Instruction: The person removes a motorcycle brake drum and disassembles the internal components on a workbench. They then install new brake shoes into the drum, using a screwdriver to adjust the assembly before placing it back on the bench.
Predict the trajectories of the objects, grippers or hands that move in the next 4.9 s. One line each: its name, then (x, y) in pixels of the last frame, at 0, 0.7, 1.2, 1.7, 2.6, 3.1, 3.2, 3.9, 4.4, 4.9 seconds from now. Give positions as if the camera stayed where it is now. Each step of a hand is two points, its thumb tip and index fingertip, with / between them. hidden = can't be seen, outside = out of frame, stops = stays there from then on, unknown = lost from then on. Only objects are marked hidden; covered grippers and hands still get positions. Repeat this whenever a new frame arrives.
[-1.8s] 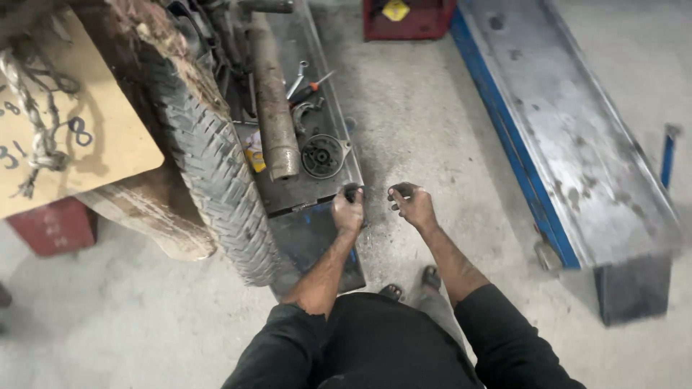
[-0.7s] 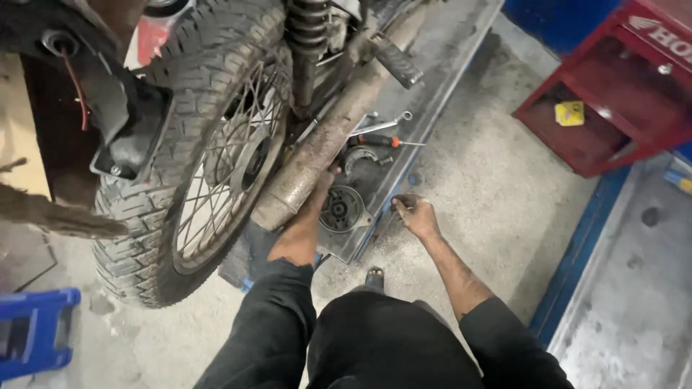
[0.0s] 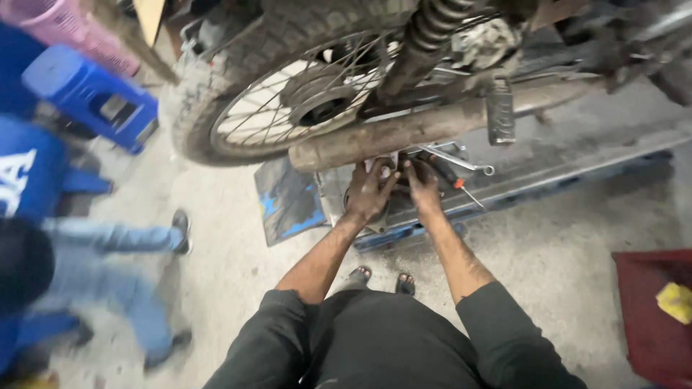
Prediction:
small white and yellow cardboard box: (385, 169) (367, 196) (346, 199) (335, 204) (338, 201) (338, 200) (337, 200) (340, 200) (337, 200) (349, 202)
silver brake shoe with pale green lining: hidden hidden hidden hidden (354, 209) (371, 200) (369, 200) (417, 197) (390, 188) (392, 188)
left hand: (397, 174)/(388, 160) (372, 215)/(349, 180) (333, 171)/(348, 173) (319, 179)/(340, 186) (326, 182)/(346, 187) (311, 177)/(337, 178) (312, 178)/(337, 179) (311, 183)/(336, 181) (310, 184)/(335, 184) (369, 207)/(335, 178)
right hand: (402, 151)/(412, 157) (359, 194)/(367, 178) (357, 179)/(352, 183) (358, 216)/(349, 211) (362, 222)/(357, 202) (381, 207)/(381, 207) (377, 203)/(378, 201) (429, 198)/(433, 202) (392, 188)/(397, 195) (371, 185)/(356, 198)

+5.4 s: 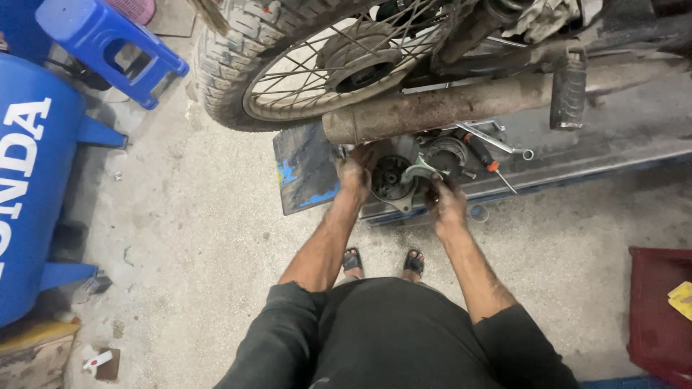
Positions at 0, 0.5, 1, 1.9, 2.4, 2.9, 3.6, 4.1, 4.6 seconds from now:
small white and yellow cardboard box: (378, 160) (376, 145) stops
silver brake shoe with pale green lining: (429, 164) (429, 164) (429, 164) (429, 164) (449, 174) (467, 148) (419, 185) (416, 191) (420, 191)
silver brake shoe with pale green lining: (417, 173) (436, 182) (424, 201) (428, 206) (478, 192) (488, 190) (458, 194) (451, 192) (456, 188)
left hand: (355, 138)/(360, 137) (402, 193)/(401, 184) (402, 187)/(396, 173) (418, 193)/(415, 185) (430, 179)/(444, 163) (459, 161)/(448, 147) (432, 168)/(429, 166) (417, 178)/(421, 173) (421, 178)/(422, 174)
right hand: (433, 172)/(437, 171) (439, 182)/(440, 178) (427, 192)/(431, 182) (421, 188)/(424, 179) (474, 172)/(470, 179) (491, 168)/(488, 173) (454, 176)/(453, 184) (441, 177)/(439, 185) (445, 179)/(446, 182)

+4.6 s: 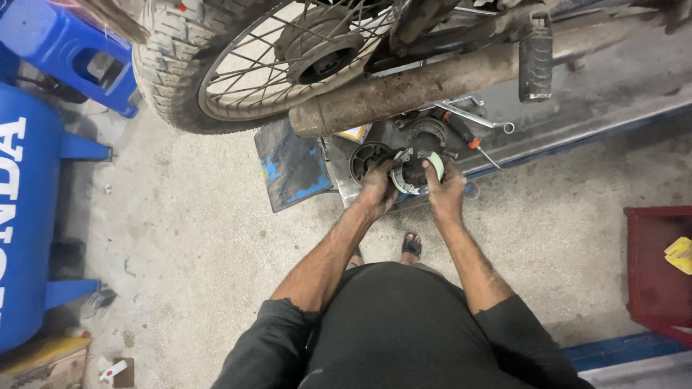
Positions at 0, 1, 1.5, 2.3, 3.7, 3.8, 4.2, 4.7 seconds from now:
silver brake shoe with pale green lining: (398, 176) (402, 174) (400, 175) (383, 175) outside outside outside outside
silver brake shoe with pale green lining: (435, 170) (431, 164) (431, 165) (417, 179) outside outside outside outside
left hand: (401, 162)/(403, 157) (406, 158)/(406, 156) (411, 155)/(409, 154) (406, 153)/(402, 157) outside outside outside outside
right hand: (423, 161)/(425, 164) (416, 157)/(426, 160) (415, 161)/(424, 163) (409, 159)/(414, 156) outside outside outside outside

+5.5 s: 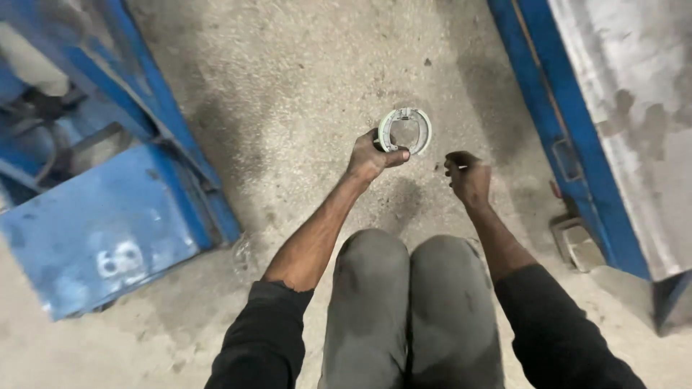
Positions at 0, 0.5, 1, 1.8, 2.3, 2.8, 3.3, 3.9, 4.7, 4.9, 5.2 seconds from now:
silver brake shoe with pale green lining: (386, 129) (357, 121) (347, 72) hidden hidden hidden hidden hidden hidden hidden hidden
silver brake shoe with pale green lining: (424, 130) (391, 122) (407, 62) hidden hidden hidden hidden hidden hidden hidden hidden
left hand: (413, 155)/(395, 142) (382, 141)/(367, 130) (389, 105)/(364, 89) unknown
right hand: (448, 160)/(448, 156) (407, 153)/(408, 149) (383, 108)/(385, 104) unknown

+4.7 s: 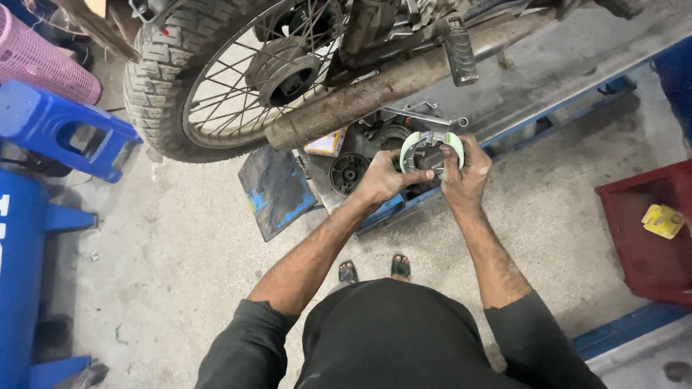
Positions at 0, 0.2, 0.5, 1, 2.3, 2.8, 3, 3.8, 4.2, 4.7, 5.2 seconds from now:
silver brake shoe with pale green lining: (409, 150) (403, 149) (396, 150) (389, 153) (381, 158) (371, 187) (366, 196) (359, 185) (364, 174) (349, 176) (336, 181)
silver brake shoe with pale green lining: (455, 149) (451, 148) (446, 147) (425, 161) (413, 162) (398, 181) (399, 187) (388, 178) (392, 170) (381, 173) (369, 176)
round dark metal brake backing plate: (349, 174) (349, 174) (349, 174) (349, 174) (349, 174) (349, 174) (349, 174) (350, 176) (355, 176) (366, 174) (361, 180)
left hand: (435, 174)/(426, 168) (432, 171)/(423, 168) (419, 173)/(410, 169) (413, 172)/(410, 170) (405, 173)/(401, 177) (381, 168)/(382, 175) (379, 176)/(373, 178) (349, 189)/(343, 183) (352, 172)/(343, 162) (347, 139)/(352, 150) (343, 149)/(334, 171)
right hand: (443, 145)/(445, 147) (438, 144)/(441, 148) (439, 133)/(431, 144) (433, 134)/(426, 156) (406, 128)/(399, 160) (391, 155)/(390, 182) (387, 171)/(387, 185) (384, 160)/(385, 164) (389, 149)/(393, 155) (376, 152)/(375, 163) (360, 155)/(361, 166)

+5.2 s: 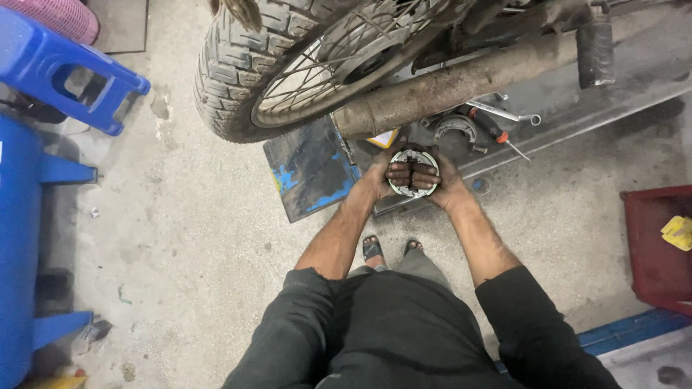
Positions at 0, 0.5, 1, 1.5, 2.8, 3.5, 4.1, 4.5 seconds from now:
silver brake shoe with pale green lining: (434, 174) (423, 161) hidden hidden hidden hidden hidden hidden
left hand: (405, 139)/(393, 163) (393, 126)/(392, 134) (388, 133)/(391, 144) (389, 136)/(393, 147) (400, 138)/(397, 147) (401, 142)/(396, 151) (399, 140)/(396, 146) (405, 139)/(384, 148)
right hand: (426, 148)/(426, 161) (429, 129)/(424, 140) (422, 136)/(419, 147) (430, 140)/(429, 147) (421, 143)/(428, 147) stops

